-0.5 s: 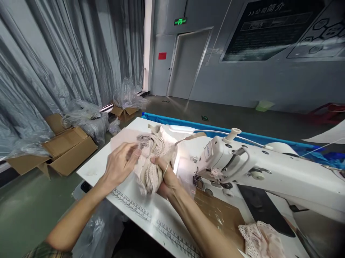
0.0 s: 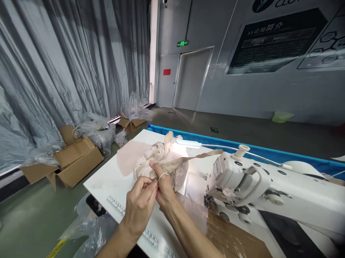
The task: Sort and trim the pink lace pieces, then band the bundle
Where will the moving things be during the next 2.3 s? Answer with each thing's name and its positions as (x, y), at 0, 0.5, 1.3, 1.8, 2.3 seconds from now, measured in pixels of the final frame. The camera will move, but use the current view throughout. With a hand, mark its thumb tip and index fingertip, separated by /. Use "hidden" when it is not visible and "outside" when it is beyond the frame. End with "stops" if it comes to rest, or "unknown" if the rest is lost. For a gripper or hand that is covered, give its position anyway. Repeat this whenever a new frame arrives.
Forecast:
bundle of pink lace pieces: (161, 163) (157, 170) (156, 181) (154, 170) (144, 140)
white elastic band: (162, 176) (147, 173) (140, 179) (153, 165) (146, 138)
left hand: (156, 185)/(160, 182) (124, 167)/(116, 179) (134, 195)/(128, 199) (157, 185)/(162, 170) (155, 152)/(153, 149)
right hand: (150, 162)/(154, 162) (157, 174)/(153, 165) (153, 178)/(151, 167) (164, 152)/(152, 156) (153, 170)/(151, 163)

